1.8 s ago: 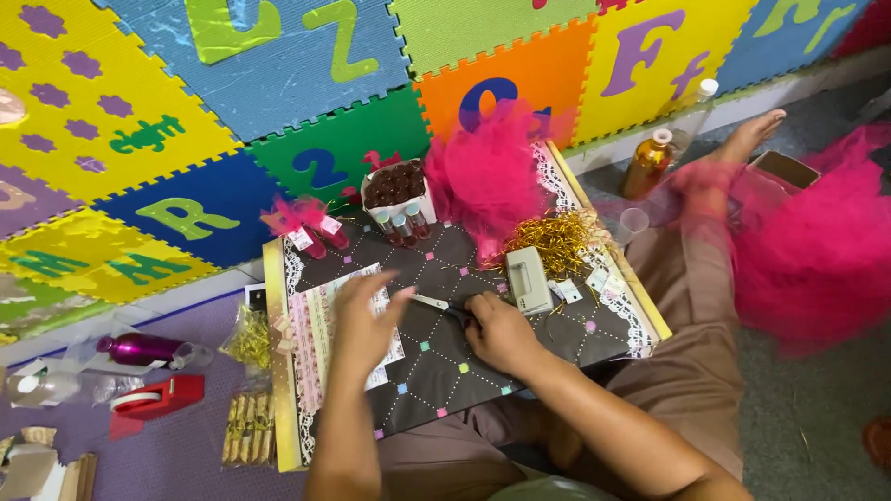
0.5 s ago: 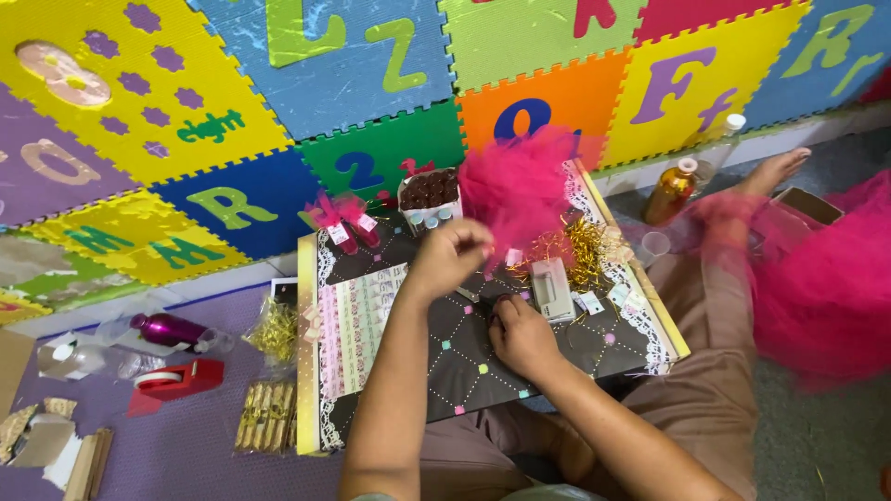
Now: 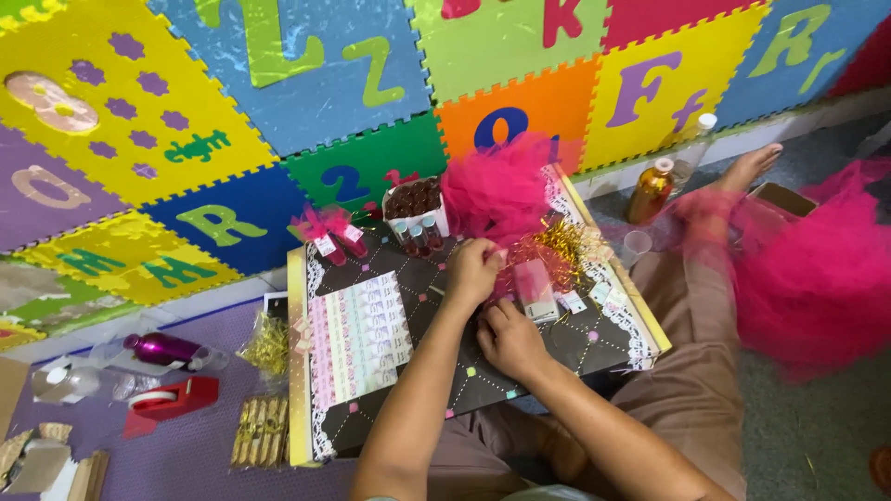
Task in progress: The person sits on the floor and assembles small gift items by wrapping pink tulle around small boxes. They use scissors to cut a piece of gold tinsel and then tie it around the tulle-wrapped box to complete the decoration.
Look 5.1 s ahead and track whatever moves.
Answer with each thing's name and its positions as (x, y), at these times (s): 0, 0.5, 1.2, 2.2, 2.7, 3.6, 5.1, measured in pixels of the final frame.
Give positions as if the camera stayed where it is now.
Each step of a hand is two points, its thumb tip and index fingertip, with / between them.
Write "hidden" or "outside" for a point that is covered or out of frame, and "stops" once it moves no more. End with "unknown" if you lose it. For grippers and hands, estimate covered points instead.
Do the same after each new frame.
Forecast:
small square of pink tulle: (518, 264) (462, 296) (450, 340) (424, 354) (433, 349) (437, 321) (441, 342)
left hand: (503, 257)/(499, 254) (419, 270)/(435, 275) (460, 351)/(442, 337) (400, 350)/(401, 352) (377, 349)/(376, 347) (455, 371)/(451, 331) (465, 360)/(471, 351)
right hand: (483, 324)/(485, 320) (507, 309)/(508, 301) (452, 337)/(449, 328) (445, 346)/(448, 318) (477, 319)/(476, 312) (422, 359)/(417, 343) (458, 397)/(460, 332)

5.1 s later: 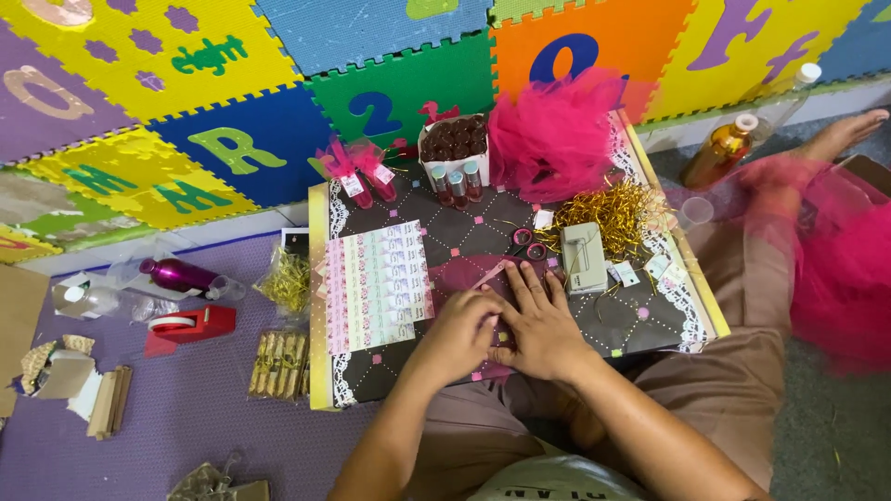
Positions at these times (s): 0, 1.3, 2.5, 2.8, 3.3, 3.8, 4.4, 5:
scissors with black and pink handles: (507, 260) (507, 260) (506, 218) (517, 210) (517, 210) (517, 210) (501, 225) (495, 228)
left hand: (496, 322)/(503, 313) (499, 320)/(483, 272) (494, 326)/(485, 289) (480, 332)/(473, 276) (482, 312)/(451, 260) (466, 315)/(464, 290) (441, 317)/(445, 315) (442, 323)/(444, 321)
right hand: (484, 357)/(491, 290) (480, 365)/(489, 286) (448, 283)/(467, 230) (455, 339)/(470, 269) (470, 321)/(483, 270) (545, 309)/(537, 293) (506, 226)/(501, 215) (500, 226)/(502, 220)

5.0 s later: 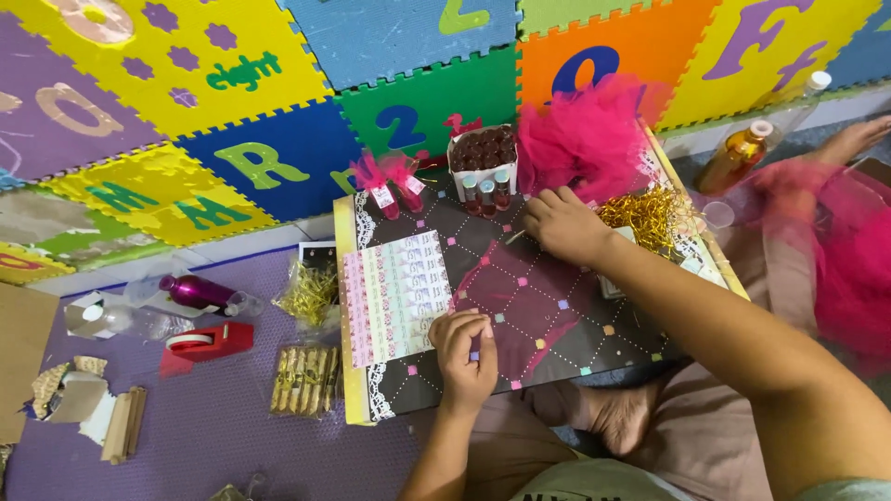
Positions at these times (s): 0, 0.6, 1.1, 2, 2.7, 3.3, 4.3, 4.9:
scissors with black and pink handles: (526, 228) (640, 344) (698, 316) (694, 271) (696, 271) (683, 286) (777, 278) (790, 283)
short gold tinsel strand: hidden hidden hidden hidden (546, 307) (546, 288) (556, 277) (556, 277)
left hand: (488, 324)/(491, 322) (625, 361)/(615, 328) (694, 320)/(698, 299) (600, 274)/(600, 256) (611, 285)/(613, 276) (623, 267)/(626, 255) (563, 290)/(552, 238) (632, 307)/(622, 302)
right hand: (531, 225)/(533, 219) (639, 346)/(635, 334) (686, 328)/(692, 310) (666, 293)/(670, 266) (668, 299)/(669, 267) (672, 319)/(657, 284) (756, 304)/(737, 265) (749, 316)/(737, 272)

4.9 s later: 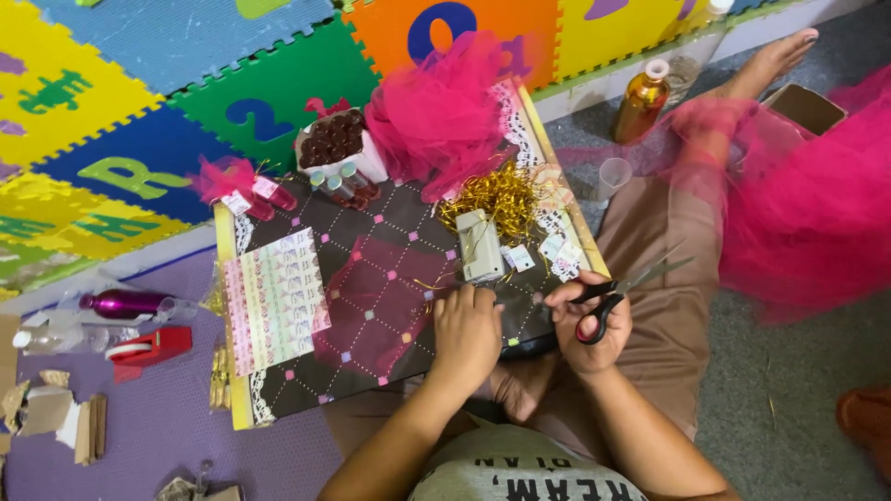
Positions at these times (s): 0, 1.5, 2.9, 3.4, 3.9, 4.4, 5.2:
scissors with black and pink handles: (622, 288) (617, 294) (417, 359) stops
long gold tinsel strand: (480, 288) (377, 285) (404, 299) (437, 292) (487, 310) (508, 311) (479, 291)
left hand: (501, 309)/(491, 304) (361, 284)/(367, 286) (370, 313)/(379, 310) (399, 322)/(402, 325) (477, 333)/(477, 334) (491, 337)/(492, 338) (502, 328)/(405, 267)
right hand: (589, 321)/(588, 272) (574, 317)/(591, 272) (468, 332)/(458, 299) (469, 304)/(469, 305) (504, 279)/(505, 281) (533, 265)/(537, 264) (496, 304)/(501, 301)

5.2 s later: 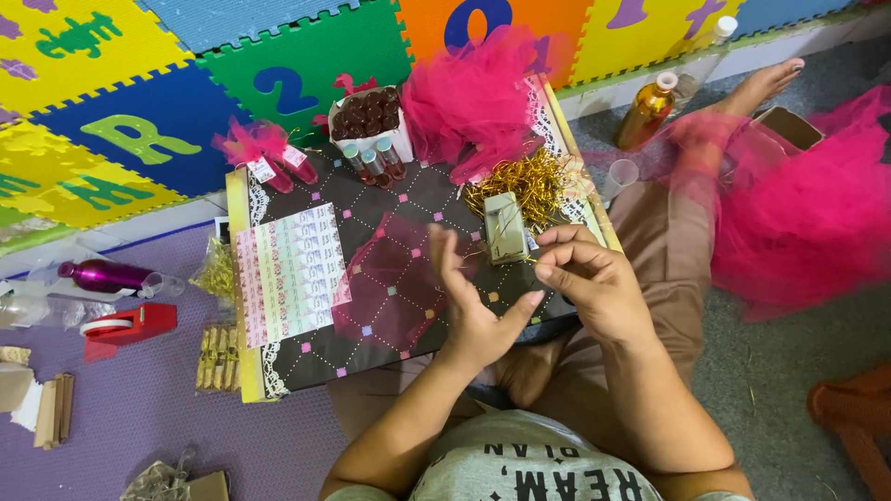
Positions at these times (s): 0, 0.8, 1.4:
long gold tinsel strand: (518, 259) (545, 278) (543, 278)
left hand: (540, 295)/(449, 230) (534, 297)/(554, 304) (527, 297)/(553, 304)
right hand: (535, 272)/(538, 269) (554, 255)/(559, 249) (557, 242)/(564, 237)

